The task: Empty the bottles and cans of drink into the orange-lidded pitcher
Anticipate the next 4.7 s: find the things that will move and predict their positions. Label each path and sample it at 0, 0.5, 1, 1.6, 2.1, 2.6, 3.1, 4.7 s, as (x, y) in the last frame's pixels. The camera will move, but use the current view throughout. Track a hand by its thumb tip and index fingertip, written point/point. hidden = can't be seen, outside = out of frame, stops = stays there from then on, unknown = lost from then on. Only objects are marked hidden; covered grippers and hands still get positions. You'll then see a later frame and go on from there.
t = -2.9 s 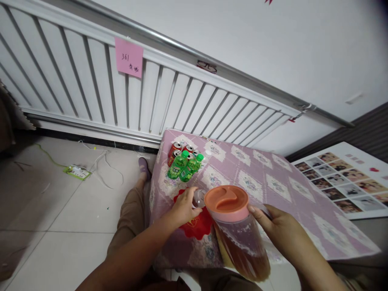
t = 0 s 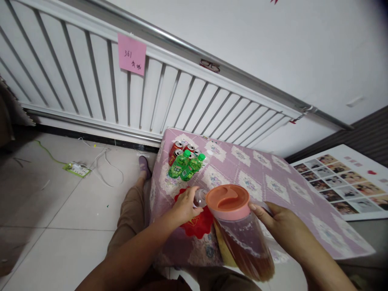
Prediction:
orange-lidded clear pitcher: (241, 231) (240, 230) (241, 231) (241, 231) (241, 234) (265, 217) (245, 197) (240, 196)
right hand: (247, 201)/(257, 218) (247, 202)/(257, 216) (246, 201)/(258, 217) (247, 203)/(256, 219) (254, 216)/(262, 233) (289, 213)/(290, 230) (262, 203)/(258, 212) (227, 236)/(229, 225)

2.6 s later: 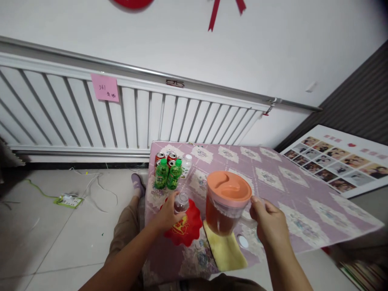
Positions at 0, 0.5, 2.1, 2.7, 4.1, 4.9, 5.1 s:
orange-lidded clear pitcher: (226, 204) (218, 191) (215, 192) stops
white bottle cap: (243, 242) (243, 242) (243, 242) hidden (184, 195) stops
right hand: (251, 196)/(256, 212) (237, 193)/(236, 204) (217, 236)/(219, 225) (242, 243)/(240, 235) (181, 198)/(185, 196) (182, 202)/(181, 195) (181, 199)/(185, 196)

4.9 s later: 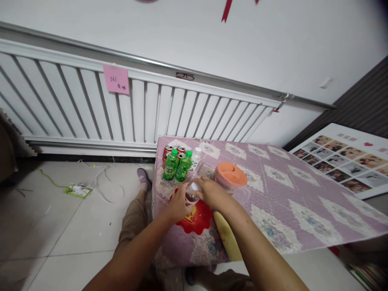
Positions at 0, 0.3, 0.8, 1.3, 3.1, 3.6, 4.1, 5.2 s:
clear bottle with white and pink label: (192, 196) (192, 196) (190, 196) (190, 198) (192, 195) (193, 198) (185, 207) (191, 198)
yellow cloth: (227, 238) (227, 238) (227, 238) (227, 238) (199, 199) (201, 212) (197, 189) (206, 207)
left hand: (191, 205)/(189, 182) (191, 205)/(190, 183) (192, 204)/(189, 184) (192, 204)/(189, 184) (193, 187)/(197, 184) (191, 187)/(194, 184) (189, 192)/(192, 186) (194, 201)/(194, 185)
right hand: (194, 191)/(193, 185) (193, 189)/(197, 186) (194, 190)/(194, 182) (209, 199)/(208, 193) (192, 204)/(206, 188) (199, 208)/(200, 198) (193, 189)/(199, 177) (203, 204)/(206, 198)

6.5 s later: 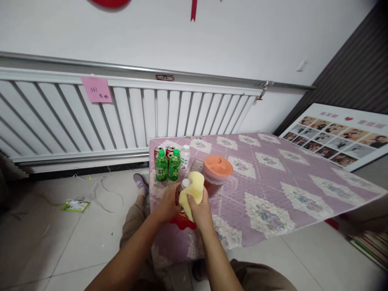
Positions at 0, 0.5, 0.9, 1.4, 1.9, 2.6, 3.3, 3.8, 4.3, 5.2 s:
clear bottle with white and pink label: (181, 195) (182, 197) (182, 196) (184, 190) (183, 184) (184, 188) (189, 208) (189, 202) (186, 194) (183, 203)
white bottle cap: (186, 184) (187, 184) (186, 184) (186, 178) (173, 165) (174, 173) (188, 194) (184, 182) (180, 178) (178, 186)
yellow cloth: (192, 192) (199, 193) (195, 192) (199, 190) (203, 203) (205, 205) (204, 193) (207, 213) (205, 207) (201, 206)
left hand: (184, 204)/(182, 184) (187, 203)/(186, 183) (187, 203)/(182, 183) (191, 198)/(187, 177) (184, 187)/(180, 169) (193, 192)/(180, 178) (196, 222)/(195, 193) (190, 213)/(192, 190) (194, 203)/(185, 186) (188, 212)/(187, 192)
right hand: (188, 193)/(197, 183) (194, 194)/(201, 187) (192, 193)/(199, 183) (196, 192)/(200, 184) (204, 197)/(198, 192) (203, 204)/(205, 199) (203, 187)/(201, 184) (210, 202)/(195, 204) (202, 206)/(204, 200) (198, 198)/(194, 196)

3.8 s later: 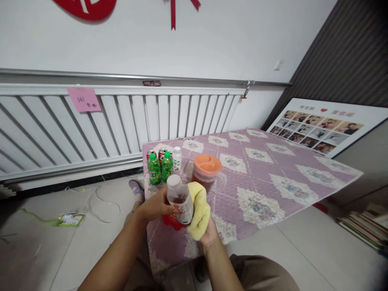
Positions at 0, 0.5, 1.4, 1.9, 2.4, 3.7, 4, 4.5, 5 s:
clear bottle with white and pink label: (180, 201) (178, 194) (174, 202) (169, 192) (175, 197) stops
white bottle cap: (174, 182) (171, 179) (169, 186) (164, 177) (173, 184) (175, 189) stops
yellow cloth: (199, 210) (197, 205) (193, 204) (233, 215) (218, 214) (225, 221) (224, 221) (233, 219) (217, 220)
left hand: (180, 211)/(183, 189) (185, 202)/(177, 186) (178, 210)/(179, 192) (175, 197)/(168, 180) (180, 202)/(173, 185) (181, 205)/(173, 187) stops
right hand: (200, 199)/(187, 202) (194, 204)/(196, 198) (190, 196)/(186, 196) (228, 214)/(230, 200) (216, 223)/(216, 206) (237, 221)/(240, 217) (231, 222)/(228, 217) (252, 214)/(252, 208) (218, 239)/(213, 219)

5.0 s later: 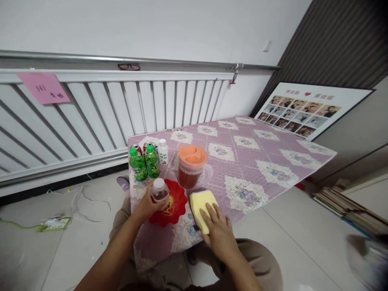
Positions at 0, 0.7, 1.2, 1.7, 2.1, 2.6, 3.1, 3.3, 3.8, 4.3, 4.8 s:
clear bottle with white and pink label: (161, 195) (161, 194) (161, 194) (159, 192) (172, 179) (192, 190) (229, 175) (225, 168) (226, 168) (227, 163) (228, 158)
white bottle cap: (159, 184) (159, 184) (161, 183) (161, 181) (189, 168) (209, 172) (238, 162) (232, 156) (233, 158) (233, 153) (234, 149)
left hand: (166, 201)/(158, 181) (166, 201)/(158, 182) (166, 201)/(159, 181) (164, 200)/(158, 178) (139, 191)/(139, 185) (140, 192)/(142, 189) (142, 191)/(145, 189) (144, 192)/(145, 190) (144, 193)/(145, 191) stops
right hand: (205, 229)/(200, 210) (211, 207)/(212, 197) (190, 200)/(191, 190) (158, 187)/(157, 174) (182, 168)/(185, 162) (202, 174)/(204, 166) (233, 166)/(235, 158) (228, 160)/(229, 153) (223, 171)/(231, 165) (219, 169)/(226, 166) (220, 164)/(226, 162)

